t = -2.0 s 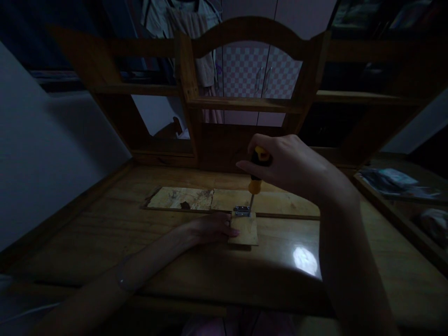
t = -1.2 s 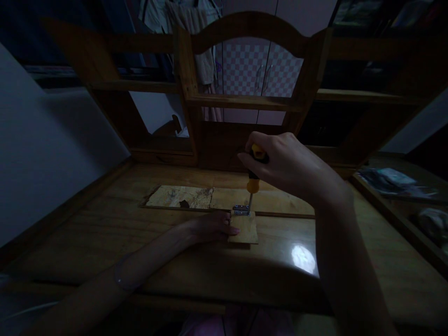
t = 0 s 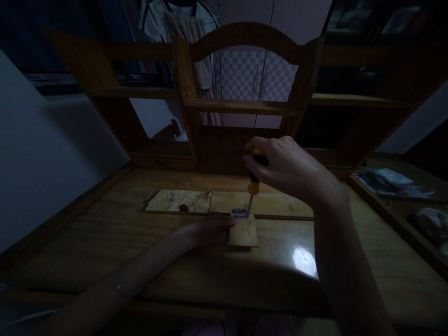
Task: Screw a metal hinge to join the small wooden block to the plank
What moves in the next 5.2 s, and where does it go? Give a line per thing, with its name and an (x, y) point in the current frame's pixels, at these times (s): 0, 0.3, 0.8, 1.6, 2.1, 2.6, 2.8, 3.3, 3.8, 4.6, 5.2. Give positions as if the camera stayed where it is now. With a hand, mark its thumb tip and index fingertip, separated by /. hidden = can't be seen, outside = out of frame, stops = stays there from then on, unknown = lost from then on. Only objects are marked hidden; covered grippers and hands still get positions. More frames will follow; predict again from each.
yellow and black screwdriver: (254, 183) (253, 183) (252, 184) (255, 183) (258, 184) (259, 187) (259, 188) (261, 188) stops
right hand: (250, 159)/(247, 155) (247, 157)/(246, 156) (248, 167)/(239, 147) (247, 163)/(251, 154) (246, 160)/(257, 158) (259, 179)/(255, 166) (261, 178)/(255, 168) (262, 176)/(260, 169) (256, 172)/(261, 161) (252, 161)/(272, 164) (255, 167)/(261, 164)

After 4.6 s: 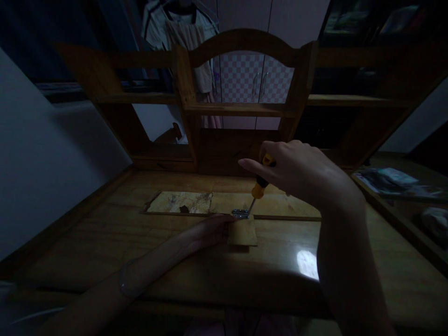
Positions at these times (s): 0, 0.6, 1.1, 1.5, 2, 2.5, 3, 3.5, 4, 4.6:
right hand: (247, 162)/(268, 165) (251, 167)/(258, 164) (250, 166)/(258, 164) (250, 166)/(257, 164) (250, 166)/(257, 164) (250, 166)/(258, 163) (251, 166)/(258, 163) (246, 172)/(257, 160) (256, 175)/(252, 169) (237, 167)/(262, 167)

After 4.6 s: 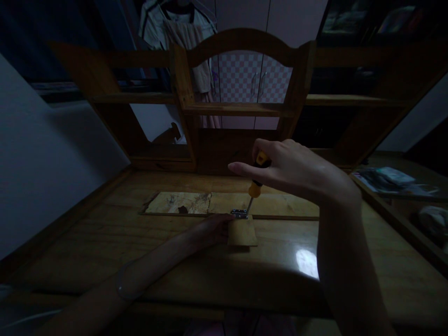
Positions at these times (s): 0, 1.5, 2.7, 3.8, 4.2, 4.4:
right hand: (236, 167)/(261, 167) (240, 161)/(254, 159) (248, 160)/(253, 159) (242, 166)/(254, 166) (244, 170)/(252, 167) (242, 173)/(254, 168)

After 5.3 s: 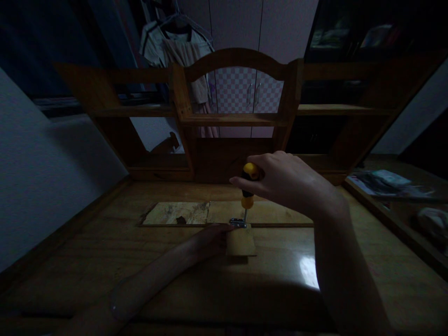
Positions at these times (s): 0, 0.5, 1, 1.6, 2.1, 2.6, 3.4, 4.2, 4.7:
right hand: (236, 180)/(257, 180) (237, 175)/(236, 172) (238, 174)/(242, 168) (237, 171)/(244, 169) (242, 175)/(243, 172) (244, 166)/(252, 166) (242, 169)/(251, 165) (238, 172)/(251, 165) (243, 172)/(248, 172)

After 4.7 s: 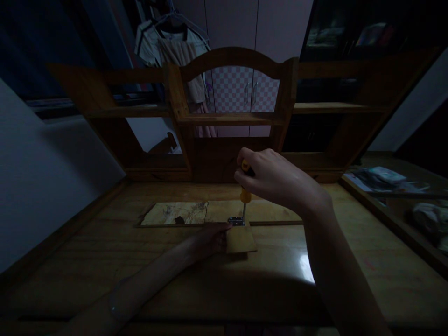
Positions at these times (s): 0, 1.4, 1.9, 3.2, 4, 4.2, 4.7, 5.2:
yellow and black screwdriver: (246, 192) (250, 192) (245, 179) (236, 188) (235, 189) (234, 189) (229, 189) (228, 190)
right hand: (239, 171)/(244, 171) (248, 174)/(248, 169) (244, 161)/(247, 159) (232, 171)/(238, 170) (231, 172)/(237, 170) (229, 171)/(235, 169) (222, 170)/(224, 167) (221, 173)/(224, 168)

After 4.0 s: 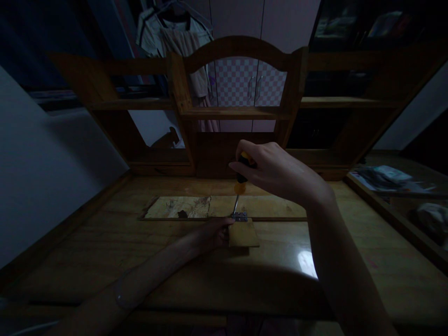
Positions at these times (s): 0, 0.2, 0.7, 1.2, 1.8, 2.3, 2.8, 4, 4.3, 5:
yellow and black screwdriver: (240, 184) (239, 184) (234, 184) (233, 185) (232, 185) (237, 182) (257, 161) (302, 242) (308, 252) (299, 240)
small wooden block with metal hinge: (244, 233) (244, 234) (244, 233) (244, 234) (244, 234) (244, 234) (243, 235) (242, 236) (243, 230) (242, 218)
left hand: (236, 221)/(241, 222) (236, 221)/(241, 221) (236, 221)/(241, 222) (236, 220)/(242, 222) (237, 220)/(242, 222) (236, 221)/(241, 224) (235, 220)/(237, 234) (232, 230)/(247, 219) (228, 225)/(243, 217) (232, 218)/(237, 214)
right hand: (236, 166)/(243, 164) (235, 166)/(240, 164) (228, 164)/(229, 161) (226, 167)/(230, 162) (228, 168)/(227, 160) (231, 162)/(234, 156) (261, 135)/(260, 129) unknown

